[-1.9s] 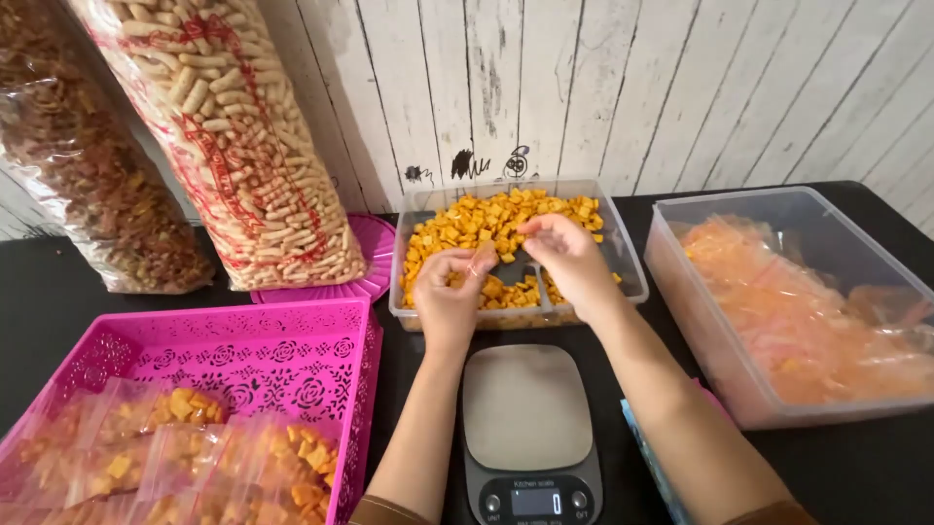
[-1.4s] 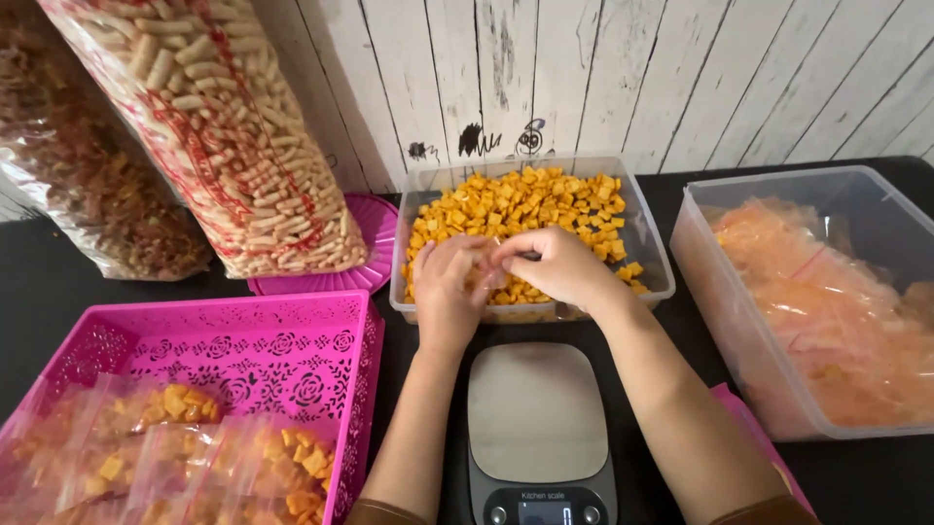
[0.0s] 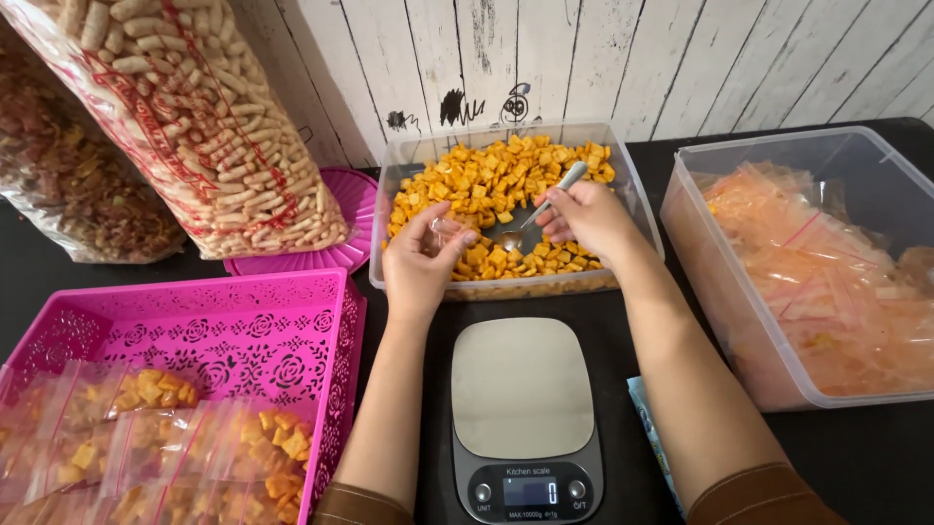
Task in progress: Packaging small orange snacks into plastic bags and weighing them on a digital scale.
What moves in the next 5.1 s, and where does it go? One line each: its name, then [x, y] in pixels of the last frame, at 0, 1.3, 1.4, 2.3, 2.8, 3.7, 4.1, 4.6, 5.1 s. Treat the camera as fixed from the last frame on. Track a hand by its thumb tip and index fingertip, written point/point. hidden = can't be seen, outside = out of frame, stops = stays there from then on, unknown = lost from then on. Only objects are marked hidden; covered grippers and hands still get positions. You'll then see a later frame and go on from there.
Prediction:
metal spoon: [537, 211] [519, 181] [499, 195] [550, 209] [530, 174] [547, 215] [554, 202] [521, 183] [556, 162]
left hand: [475, 237]/[449, 205] [489, 246]/[458, 207] [490, 245]/[457, 203] [483, 238]/[451, 203] [489, 243]/[455, 203] [486, 239]/[452, 201] [487, 241]/[451, 201] [494, 246]/[458, 203] [484, 237]/[444, 195]
right hand: [554, 192]/[543, 201] [545, 161]/[529, 166] [509, 180]/[500, 186] [570, 188]/[556, 197] [556, 153]/[539, 163] [566, 193]/[553, 206] [576, 179]/[564, 191] [538, 164]/[528, 173] [581, 142]/[566, 150]

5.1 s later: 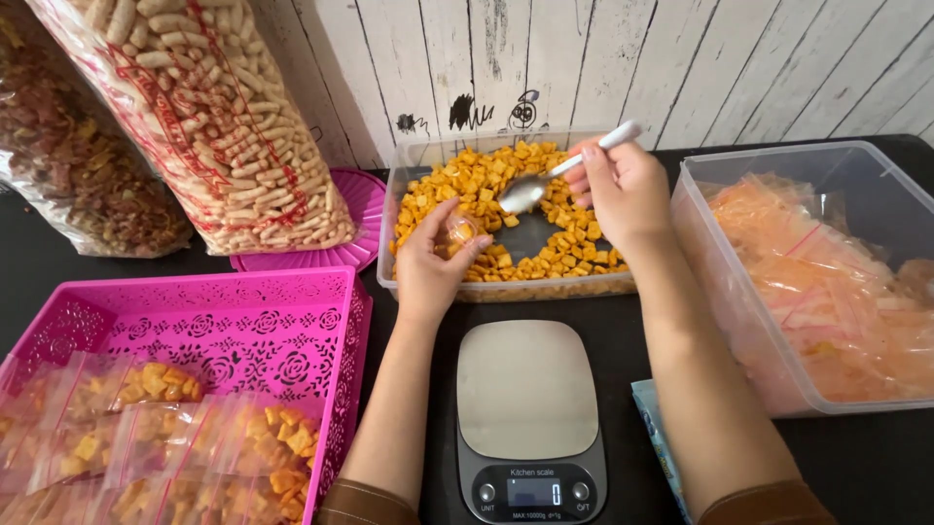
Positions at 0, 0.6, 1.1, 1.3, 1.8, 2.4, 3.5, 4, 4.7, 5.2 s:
metal spoon: [565, 166] [554, 217] [551, 218] [545, 222] [542, 223] [556, 198] [548, 249] stops
small clear zip bag: [460, 233] [459, 233] [460, 235] [460, 234] [460, 233] [459, 234] [474, 253] [525, 379] [528, 393] [528, 393]
left hand: [490, 239]/[452, 197] [490, 241]/[454, 197] [489, 239]/[453, 197] [489, 240]/[453, 197] [489, 242]/[452, 199] [489, 240]/[452, 195] [434, 222]/[469, 207] [522, 337]/[517, 329] [449, 342]/[448, 337] [451, 343]/[450, 337]
right hand: [590, 148]/[574, 155] [575, 196]/[556, 209] [565, 199]/[554, 209] [559, 203]/[548, 213] [556, 204]/[543, 214] [580, 181]/[563, 190] [552, 262]/[550, 245] [534, 334]/[532, 323] [610, 324]/[605, 305] [616, 324]/[609, 307]

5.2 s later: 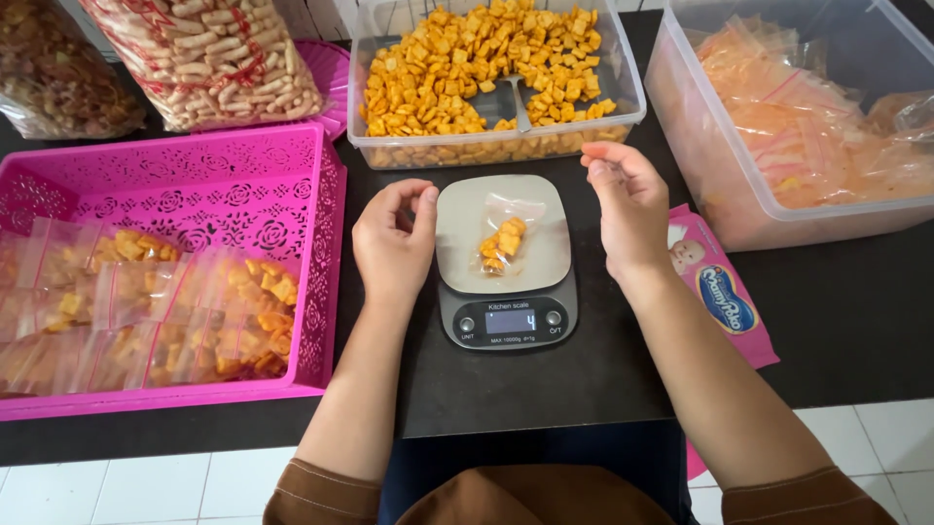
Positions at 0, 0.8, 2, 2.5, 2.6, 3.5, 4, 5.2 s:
metal spoon: [518, 102] [518, 102] [518, 102] [518, 102] [518, 102] [512, 115] [528, 57] [560, 40]
small clear zip bag: [505, 236] [505, 236] [509, 168] [462, 35] [460, 38] [425, 56] [429, 58] [439, 64]
left hand: [429, 191]/[427, 186] [462, 204]/[455, 193] [502, 156]/[494, 126] [470, 62]/[450, 74] [472, 65]/[455, 73] [451, 61]/[421, 23] [456, 62]/[425, 28] [466, 70]/[433, 33]
right hand: [592, 162]/[586, 147] [588, 165]/[581, 150] [538, 148]/[533, 137] [502, 27]/[484, 15] [497, 32]/[475, 21] [519, 114]/[511, 113] [537, 32]/[533, 55] [598, 10]/[580, 26]

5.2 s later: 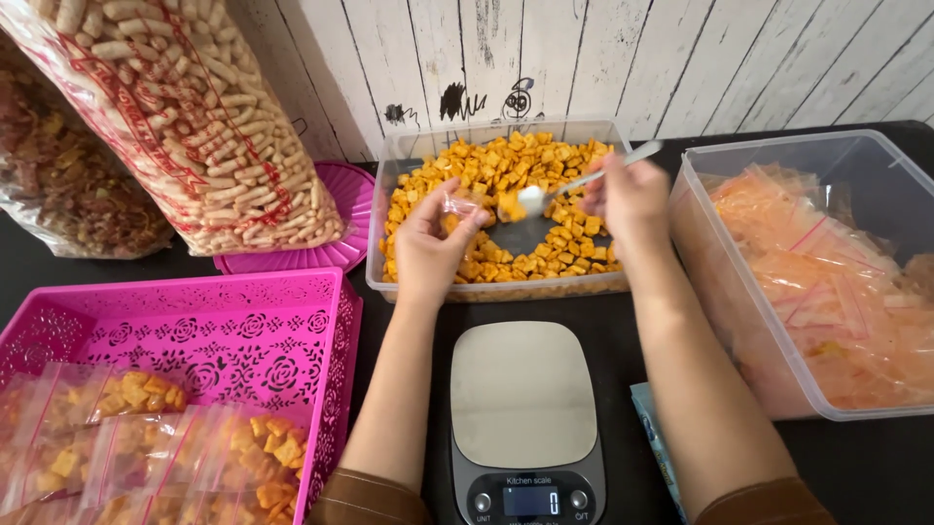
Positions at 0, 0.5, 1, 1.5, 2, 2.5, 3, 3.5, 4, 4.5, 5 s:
metal spoon: [578, 182] [524, 182] [529, 222] [532, 255] stops
small clear zip bag: [458, 216] [477, 228] [461, 242] [510, 316] [524, 398] [536, 400] [539, 405] [343, 372] [122, 386] hidden hidden
left hand: [484, 214]/[453, 177] [515, 235]/[475, 176] [444, 202]/[441, 168] [520, 269]/[514, 252] [489, 344]/[484, 332] [456, 329]/[456, 332] [544, 356]/[516, 311] [310, 326]/[313, 329] [144, 375]/[108, 359] [215, 338]/[194, 325] [470, 281]/[459, 264]
right hand: [615, 156]/[597, 168] [547, 160]/[537, 165] [531, 208]/[523, 198] [524, 296]/[528, 260] [544, 352]/[546, 346] [599, 329]/[597, 295] [603, 319]/[602, 290] [617, 318]/[614, 286] stops

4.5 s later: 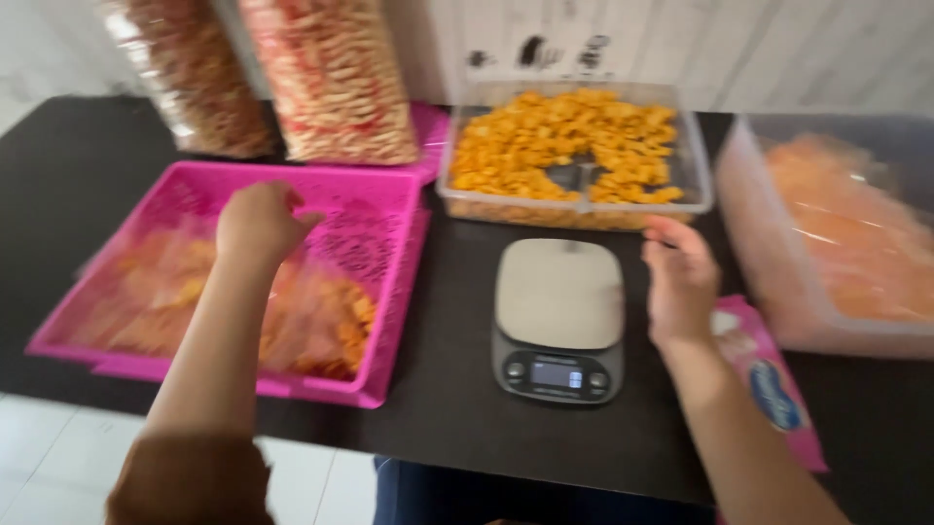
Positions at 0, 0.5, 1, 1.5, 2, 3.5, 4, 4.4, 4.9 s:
metal spoon: [585, 185] [585, 185] [585, 185] [585, 185] [585, 185] [585, 185] [583, 154] [591, 158] [636, 117]
small clear zip bag: hidden hidden hidden [853, 187] [674, 132] [553, 160] [514, 143] stops
left hand: [313, 216]/[297, 205] [528, 202]/[521, 185] [520, 208]/[519, 192] [521, 208]/[521, 193] [571, 190]/[556, 149] [580, 189]/[572, 124] [539, 149]/[520, 114] [541, 147]/[521, 113] [548, 153]/[525, 114]
right hand: [652, 245]/[658, 221] [660, 231]/[659, 212] [838, 223]/[832, 205] [887, 154]/[872, 162] [665, 151]/[667, 115] [567, 158]/[553, 147] [591, 141]/[583, 140] [596, 146]/[588, 155] [662, 102]/[646, 112]

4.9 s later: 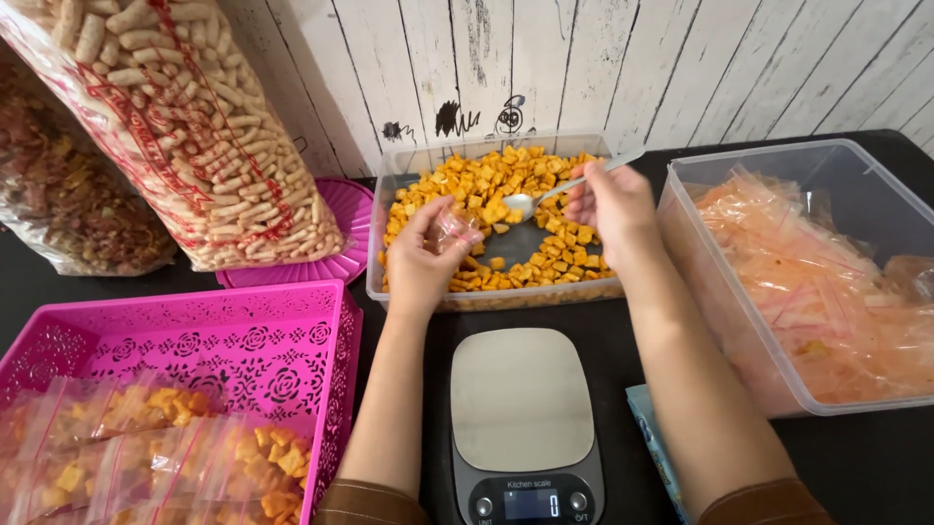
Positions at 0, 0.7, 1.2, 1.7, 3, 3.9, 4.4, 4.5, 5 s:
metal spoon: [569, 184] [502, 213] [549, 213] [537, 223] [529, 226] [521, 188] [543, 212] [529, 222] [530, 229]
small clear zip bag: [452, 229] [466, 238] [443, 235] [442, 234] [434, 230] [457, 235] stops
left hand: [484, 237]/[451, 197] [505, 243]/[471, 195] [477, 231]/[441, 193] [476, 231]/[439, 193] [468, 227]/[428, 190] [498, 240]/[452, 189] [483, 231]/[443, 191] stops
right hand: [593, 165]/[578, 175] [504, 211]/[491, 215] [564, 191]/[559, 199] [552, 207]/[540, 214] [544, 207]/[536, 214] [537, 172]/[531, 174] [563, 197]/[554, 203] [547, 207]/[537, 211] [543, 216]/[531, 220]

